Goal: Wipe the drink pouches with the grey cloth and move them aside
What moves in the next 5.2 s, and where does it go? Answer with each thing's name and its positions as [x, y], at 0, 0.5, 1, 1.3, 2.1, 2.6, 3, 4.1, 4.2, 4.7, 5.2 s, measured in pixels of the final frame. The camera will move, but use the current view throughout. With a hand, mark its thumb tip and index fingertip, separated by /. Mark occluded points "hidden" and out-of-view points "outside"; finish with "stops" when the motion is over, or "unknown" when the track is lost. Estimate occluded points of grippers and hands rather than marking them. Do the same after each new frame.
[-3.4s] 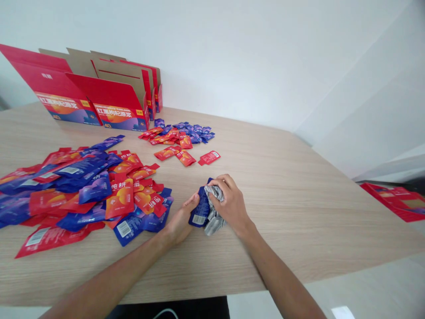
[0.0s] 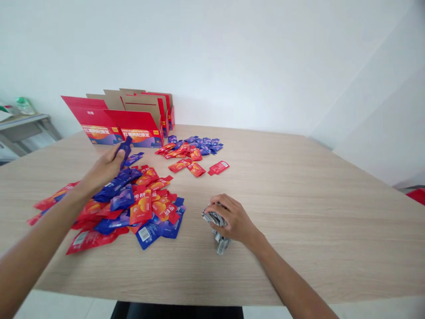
grey striped cloth: [218, 229] [220, 228] [220, 228] [222, 232] [224, 225] [224, 219] [220, 223] [215, 234] [214, 235] [221, 226] [223, 218]
blue drink pouch: [124, 150] [119, 156] [115, 161] stops
red drink pouch: [196, 168] [196, 168] [196, 168] [196, 168] hidden hidden [209, 208] [204, 204] [203, 203] [207, 210] [209, 211]
right hand: [209, 219]/[206, 214] [208, 218]/[206, 212] [207, 219]/[206, 211] [205, 222]/[204, 212] [209, 211]/[209, 204] [215, 204]/[213, 199] [211, 206]/[209, 202] [205, 222]/[202, 218] [203, 223]/[200, 219] [212, 213]/[207, 208] [219, 201]/[214, 197]

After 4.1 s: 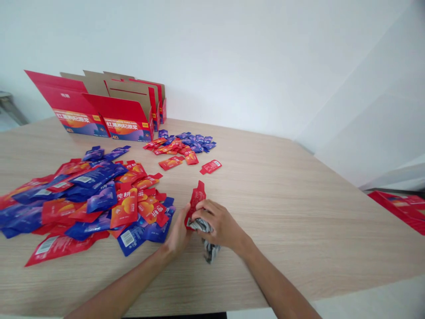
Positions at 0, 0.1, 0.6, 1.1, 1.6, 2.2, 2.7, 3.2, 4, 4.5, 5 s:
grey striped cloth: [207, 237] [205, 239] [213, 229] [215, 220] [211, 228] [209, 236] [219, 216] [218, 216] [210, 232] [215, 222] [218, 217]
red drink pouch: [195, 206] [194, 205] [198, 212] [200, 213] [200, 212] [197, 206] [202, 214] [196, 204] [197, 206] [201, 213] [205, 215]
left hand: [193, 203]/[195, 210] [192, 203]/[194, 209] [197, 206]/[199, 211] [199, 207]/[202, 212] [197, 206]/[200, 211] [193, 203]/[196, 209] [201, 207]/[210, 215] [202, 206]/[202, 202] [197, 201]/[201, 204] [203, 208]/[207, 209] [204, 210]/[213, 209]
right hand: [196, 225]/[192, 220] [194, 226]/[191, 222] [203, 215]/[198, 210] [211, 202]/[206, 199] [203, 213]/[199, 209] [199, 226]/[194, 222] [217, 198]/[213, 195] [218, 197]/[215, 195] [200, 219]/[195, 216] [211, 205]/[206, 201] [216, 198]/[212, 195]

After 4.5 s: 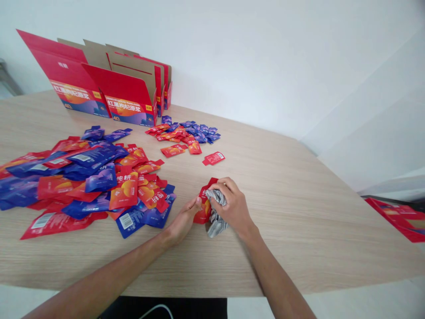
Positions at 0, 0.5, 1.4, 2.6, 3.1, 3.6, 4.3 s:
grey striped cloth: [216, 213] [220, 208] [219, 207] [208, 226] [211, 224] [211, 224] [215, 221]
red drink pouch: [205, 202] [207, 204] [207, 204] [183, 178] [116, 149] [112, 155] [106, 163]
left hand: [206, 197]/[209, 199] [207, 200]/[215, 199] [207, 198]/[215, 199] [185, 174]/[190, 175] [121, 157]/[106, 143] [118, 155]/[108, 152] [179, 153]/[175, 143]
right hand: [213, 195]/[208, 191] [219, 189]/[216, 185] [217, 191]/[213, 188] [198, 214]/[194, 208] [199, 213]/[196, 207] [199, 213]/[197, 206] [202, 208]/[200, 202]

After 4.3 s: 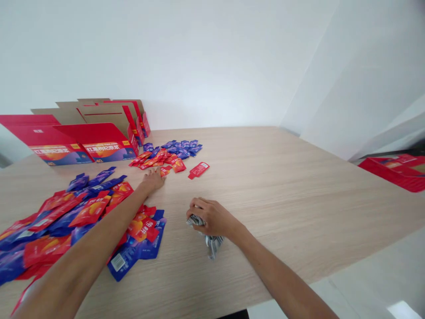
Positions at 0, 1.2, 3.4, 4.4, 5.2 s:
grey striped cloth: [207, 235] [199, 233] [203, 224] [201, 232] [202, 219]
red drink pouch: [161, 172] [186, 223] [188, 233] [187, 229] [177, 213]
left hand: [165, 176]/[159, 168] [181, 215]/[192, 218] [187, 219]/[197, 220] [183, 216]/[193, 217] [183, 212]/[183, 206]
right hand: [193, 225]/[188, 220] [189, 220]/[185, 217] [198, 209]/[192, 206] [194, 219]/[188, 217] [200, 205]/[196, 204]

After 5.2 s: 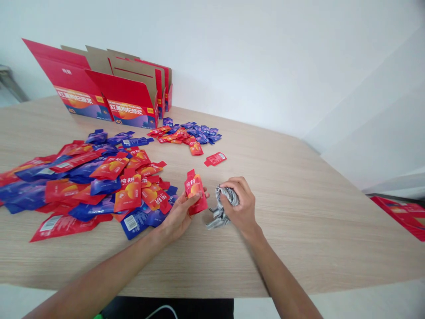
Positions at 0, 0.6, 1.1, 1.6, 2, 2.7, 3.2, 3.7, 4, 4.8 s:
grey striped cloth: [222, 206] [211, 221] [214, 217] [214, 214] [210, 226] [216, 214] [217, 212] [216, 219] [222, 209] [222, 208]
red drink pouch: [195, 193] [201, 199] [203, 205] [203, 206] [198, 199] [201, 203] [205, 205] [205, 205] [207, 214] [93, 158]
left hand: [201, 194]/[201, 188] [199, 193]/[207, 198] [202, 199]/[207, 198] [203, 199]/[209, 200] [196, 194]/[204, 197] [197, 193]/[208, 195] [209, 202]/[213, 198] [210, 204]/[214, 194] [211, 211]/[219, 201] [111, 156]/[93, 151]
right hand: [222, 192]/[219, 190] [203, 208]/[200, 204] [208, 202]/[204, 198] [211, 198]/[207, 195] [201, 214]/[196, 210] [211, 201]/[206, 197] [213, 198]/[209, 195] [211, 204]/[205, 200] [221, 192]/[217, 189] [221, 191]/[217, 188]

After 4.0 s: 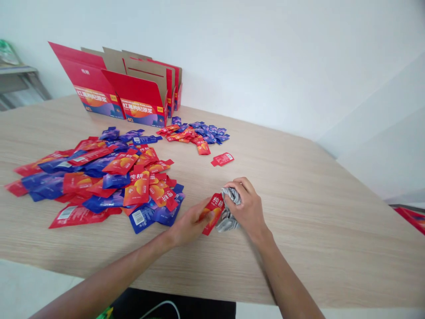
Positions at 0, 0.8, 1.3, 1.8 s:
red drink pouch: [213, 214] [106, 153] hidden hidden
left hand: [218, 211]/[225, 201] [122, 152]/[106, 146] [169, 173]/[170, 161] [210, 147]/[197, 140]

